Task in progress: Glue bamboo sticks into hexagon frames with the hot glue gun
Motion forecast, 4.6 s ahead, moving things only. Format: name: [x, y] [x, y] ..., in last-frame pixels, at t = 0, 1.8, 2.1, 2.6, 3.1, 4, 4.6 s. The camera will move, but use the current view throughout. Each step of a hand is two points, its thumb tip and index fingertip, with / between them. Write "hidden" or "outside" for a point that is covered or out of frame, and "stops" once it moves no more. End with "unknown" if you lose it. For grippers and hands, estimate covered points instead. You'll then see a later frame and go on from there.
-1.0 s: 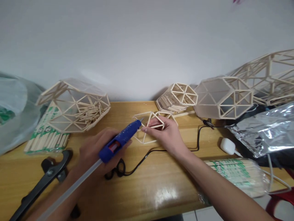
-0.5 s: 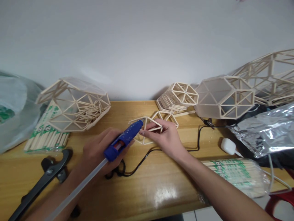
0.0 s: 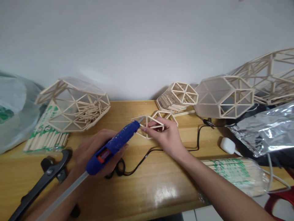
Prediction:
blue hot glue gun: [113, 147] [102, 119] [105, 117] [108, 126] [114, 133] stops
hexagonal bamboo stick frame: [147, 126] [144, 144] [144, 146] [140, 148] [140, 141] [141, 139] [141, 137]
left hand: [123, 141]/[123, 139] [112, 120]/[112, 129] [115, 119]/[112, 131] [115, 131]/[105, 140] [121, 140]/[113, 141] [120, 141]/[110, 143] [121, 140]/[110, 146]
right hand: [140, 128]/[146, 129] [140, 143]/[141, 131] [139, 146]/[137, 135] [140, 142]/[137, 136] [140, 130]/[140, 129] [141, 130]/[139, 126] [141, 128]/[140, 125]

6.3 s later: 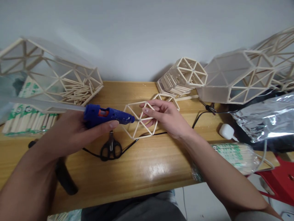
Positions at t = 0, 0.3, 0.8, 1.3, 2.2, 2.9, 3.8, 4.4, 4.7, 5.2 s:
blue hot glue gun: [107, 116] [93, 104] [96, 97] [95, 97] [97, 99] [86, 95] [99, 105] [111, 110] stops
hexagonal bamboo stick frame: [140, 120] [139, 117] [132, 122] [134, 122] [134, 123] [135, 116] [142, 105] stops
left hand: [117, 123]/[102, 131] [107, 108]/[101, 117] [120, 109]/[109, 109] [119, 108]/[108, 109] [120, 110]/[109, 111] [115, 105]/[106, 106] [109, 109]/[106, 112] [117, 113]/[109, 124] [118, 114]/[107, 127] [119, 113]/[106, 126]
right hand: [140, 110]/[139, 106] [143, 106]/[144, 106] [134, 122]/[139, 111] [134, 127]/[136, 113] [133, 125]/[136, 113] [139, 119]/[140, 122] [143, 107]/[145, 104] stops

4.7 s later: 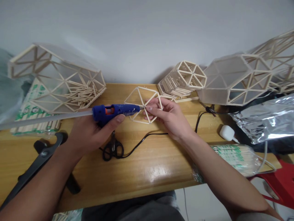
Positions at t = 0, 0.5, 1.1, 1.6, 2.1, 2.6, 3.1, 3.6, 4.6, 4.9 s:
blue hot glue gun: [115, 112] [114, 112] [116, 113] [116, 111] [113, 111] [115, 111] [111, 104] [110, 99] [198, 136] [194, 130]
hexagonal bamboo stick frame: [144, 106] [143, 106] [143, 108] [143, 107] [143, 106] [144, 106] [149, 100] [151, 99] [189, 117] [189, 117]
left hand: [121, 115]/[110, 127] [122, 114]/[109, 127] [122, 115]/[111, 126] [122, 115]/[109, 126] [122, 115]/[107, 127] [122, 115]/[109, 126] [116, 108]/[110, 116] [115, 105]/[117, 114] [179, 147]/[184, 134] [181, 138]/[183, 129]
right hand: [145, 108]/[147, 105] [146, 107]/[147, 104] [145, 108]/[146, 104] [145, 107]/[146, 104] [146, 107]/[147, 104] [146, 107]/[147, 104] [152, 99]/[154, 98] [155, 95]/[158, 93] [210, 117]/[203, 112] [200, 136]/[197, 129]

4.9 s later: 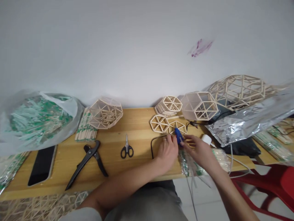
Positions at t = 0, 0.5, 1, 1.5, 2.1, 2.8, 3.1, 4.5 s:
small black-handled scissors: [127, 148] [128, 146] [127, 146] [127, 144] [126, 134] [126, 129] [127, 131] [127, 134]
left hand: [171, 143]/[173, 138] [127, 146]/[127, 146] [120, 156]/[125, 152] [116, 155]/[126, 147] [114, 144]/[125, 137] [113, 140]/[126, 133] [114, 142]/[126, 136] [114, 140]/[126, 135]
right hand: [182, 141]/[182, 137] [158, 150]/[154, 147] [135, 154]/[130, 151] [140, 151]/[131, 144] [137, 138]/[128, 134] [137, 135]/[129, 131] [137, 135]/[128, 133] [137, 136]/[132, 135]

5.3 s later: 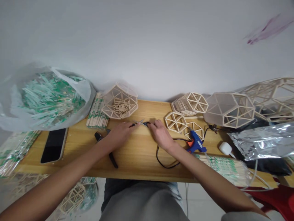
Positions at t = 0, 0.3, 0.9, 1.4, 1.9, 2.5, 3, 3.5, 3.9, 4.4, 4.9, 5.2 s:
small black-handled scissors: [140, 123] [137, 140] [128, 144] [115, 141] [125, 142] [146, 132] [150, 126] [149, 129] [147, 122] [142, 129] [139, 120] [138, 128]
left hand: [127, 130]/[139, 124] [119, 149]/[137, 139] [109, 147]/[122, 134] [99, 147]/[105, 142] [113, 147]/[118, 145] [133, 140]/[143, 134] [135, 134]/[148, 129] [136, 132]/[146, 128] [133, 132]/[144, 126] [127, 132]/[139, 126] [126, 128]/[136, 122] [125, 133]/[136, 126]
right hand: [151, 127]/[146, 127] [150, 145]/[141, 141] [136, 144]/[138, 146] [138, 122]/[137, 122] [156, 118]/[150, 115] [157, 143]/[151, 137] [159, 136]/[151, 128] [159, 132]/[151, 127] [156, 132]/[149, 126] [151, 131]/[143, 125] [148, 128]/[141, 122] [148, 132]/[140, 126]

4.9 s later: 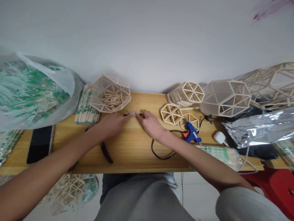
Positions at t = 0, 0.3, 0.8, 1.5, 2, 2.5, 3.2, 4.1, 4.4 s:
small black-handled scissors: [134, 114] [133, 123] [136, 114] [143, 147] [116, 128] [96, 131] [107, 130] [111, 130] [115, 130]
left hand: [119, 124]/[131, 116] [119, 128]/[131, 120] [122, 128]/[133, 114] [120, 158]/[135, 147] [107, 142]/[109, 133] [87, 146]/[89, 136] [98, 146]/[100, 137] [101, 145]/[103, 137] [107, 144]/[109, 136]
right hand: [143, 122]/[136, 117] [143, 126]/[135, 121] [149, 118]/[146, 113] [145, 143]/[151, 145] [133, 160]/[132, 141] [115, 157]/[112, 141] [130, 127]/[127, 126] [129, 123]/[131, 125] [130, 121]/[129, 122]

